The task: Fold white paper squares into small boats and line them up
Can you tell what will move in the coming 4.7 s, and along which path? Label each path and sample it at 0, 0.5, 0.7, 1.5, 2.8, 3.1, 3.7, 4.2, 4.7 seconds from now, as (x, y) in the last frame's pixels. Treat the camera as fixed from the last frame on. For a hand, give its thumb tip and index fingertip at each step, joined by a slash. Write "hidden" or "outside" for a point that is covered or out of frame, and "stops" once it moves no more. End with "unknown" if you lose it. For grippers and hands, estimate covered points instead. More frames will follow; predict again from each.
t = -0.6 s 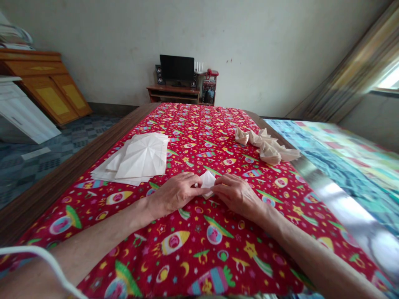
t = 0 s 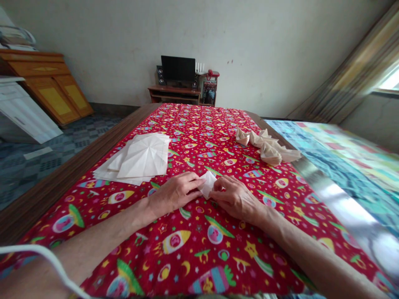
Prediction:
white paper square folded into a boat: (208, 184) (208, 184) (207, 183) (208, 185) (207, 184) (207, 184) (212, 181) (211, 167) (219, 179)
left hand: (201, 193)/(207, 184) (202, 190)/(204, 190) (200, 187)/(202, 188) (199, 178)/(195, 182) (182, 189)/(200, 183) (187, 179)/(195, 181) (209, 173)/(200, 177) (207, 172)/(205, 168) (214, 188)/(214, 187)
right hand: (215, 197)/(209, 199) (214, 192)/(210, 186) (214, 188)/(212, 191) (214, 178)/(220, 184) (229, 193)/(214, 187) (229, 191)/(215, 188) (217, 176)/(213, 163) (220, 165)/(218, 166) (226, 177)/(219, 177)

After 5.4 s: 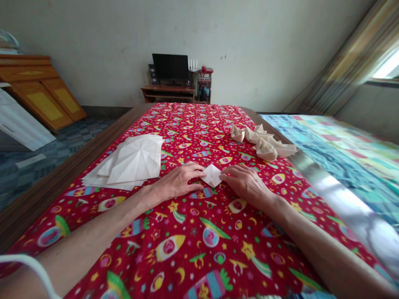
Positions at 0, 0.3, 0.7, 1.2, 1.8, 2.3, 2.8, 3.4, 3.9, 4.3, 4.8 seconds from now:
white paper square folded into a boat: (211, 175) (214, 175) (213, 175) (211, 171) (210, 171) (212, 171) (211, 170) (209, 172) (207, 169) (207, 169) (206, 166)
left hand: (203, 188)/(209, 177) (208, 189)/(216, 187) (206, 187)/(214, 183) (205, 176)/(205, 179) (203, 172)/(200, 177) (204, 175)/(213, 168) (211, 187)/(218, 174) (199, 180)/(204, 174) (203, 174)/(208, 172) (206, 175)/(209, 170) (208, 168)/(212, 163)
right hand: (225, 180)/(220, 180) (225, 179)/(220, 180) (223, 183)/(217, 182) (220, 173)/(222, 178) (217, 170)/(222, 173) (217, 171)/(223, 173) (222, 176)/(215, 177) (219, 179)/(218, 176) (216, 172)/(215, 177) (213, 172)/(213, 175) (215, 169)/(210, 167)

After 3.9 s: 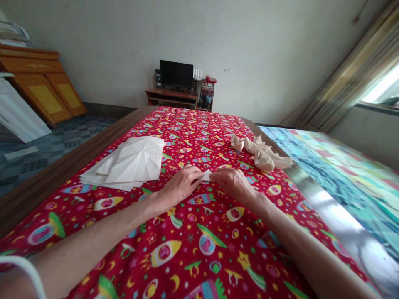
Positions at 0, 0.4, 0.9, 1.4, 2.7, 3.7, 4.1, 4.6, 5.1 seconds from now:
left hand: (202, 180)/(207, 179) (205, 181)/(208, 176) (207, 174)/(211, 169) (204, 174)/(210, 161) (201, 177)/(199, 181) (205, 179)/(202, 182) (205, 178)/(199, 181) (197, 178)/(195, 178) (203, 179)/(197, 181)
right hand: (215, 179)/(213, 184) (212, 179)/(211, 182) (214, 176)/(209, 174) (212, 174)/(208, 173) (212, 176)/(213, 178) (210, 177)/(211, 180) (210, 177)/(215, 181) stops

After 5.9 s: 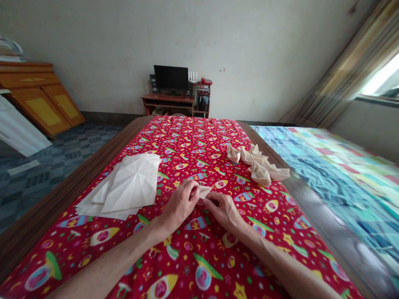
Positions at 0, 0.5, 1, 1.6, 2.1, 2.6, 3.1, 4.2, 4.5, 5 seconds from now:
white paper square folded into a boat: (204, 193) (201, 196) (201, 197) (201, 199) (200, 199) (199, 200) (199, 200) (201, 199) (204, 199) (205, 186)
left hand: (198, 189)/(199, 191) (196, 198)/(198, 199) (196, 198)/(197, 201) (196, 199)/(197, 203) (193, 200)/(192, 204) (194, 200)/(189, 202) (196, 198)/(189, 200) (198, 193)/(197, 195) (202, 191)/(205, 190) (195, 180)/(198, 182)
right hand: (205, 198)/(206, 206) (208, 200)/(206, 202) (206, 199)/(205, 201) (205, 197)/(206, 201) (205, 197)/(206, 200) (203, 195)/(208, 198) (201, 196)/(207, 198) (206, 196)/(209, 194) (205, 191)/(204, 195) (214, 184)/(211, 189)

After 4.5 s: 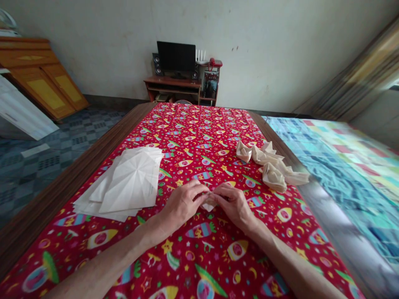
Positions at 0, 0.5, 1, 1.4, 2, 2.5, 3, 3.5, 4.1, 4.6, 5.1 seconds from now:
white paper square folded into a boat: (208, 203) (211, 191) (208, 187) (205, 191) (211, 191) (206, 190) (207, 190) (206, 190) (208, 182) (206, 194) (210, 200)
left hand: (207, 194)/(210, 193) (200, 183)/(203, 186) (188, 182)/(189, 187) (188, 185)/(195, 181) (208, 208)/(217, 193) (198, 206)/(206, 191) (205, 206)/(212, 190) (196, 189)/(201, 180) (203, 177)/(204, 173) (203, 186)/(207, 179) (204, 193)/(212, 181)
right hand: (211, 195)/(209, 199) (221, 189)/(217, 193) (226, 186)/(225, 189) (224, 189)/(222, 191) (225, 189)/(222, 189) (215, 212)/(209, 193) (213, 207)/(206, 193) (217, 195)/(215, 185) (218, 193)/(219, 197) (212, 195)/(213, 196) (214, 192)/(216, 200)

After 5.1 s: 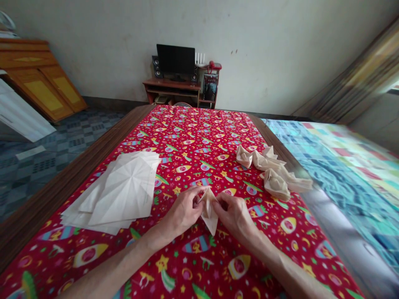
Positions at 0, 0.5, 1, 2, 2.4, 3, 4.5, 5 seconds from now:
white paper square folded into a boat: (209, 209) (212, 210) (208, 201) (274, 168) (279, 172) (279, 174) (281, 173) (282, 172)
left hand: (203, 201)/(211, 188) (211, 202)/(214, 190) (208, 198)/(212, 192) (205, 198)/(208, 191) (203, 200)/(210, 197) (203, 201)/(210, 199) stops
right hand: (214, 201)/(216, 210) (214, 202)/(218, 212) (213, 207)/(209, 207) (279, 172)/(274, 170) (285, 171)/(283, 173) (285, 177)/(286, 183) (281, 181)/(280, 185) (269, 183)/(264, 186)

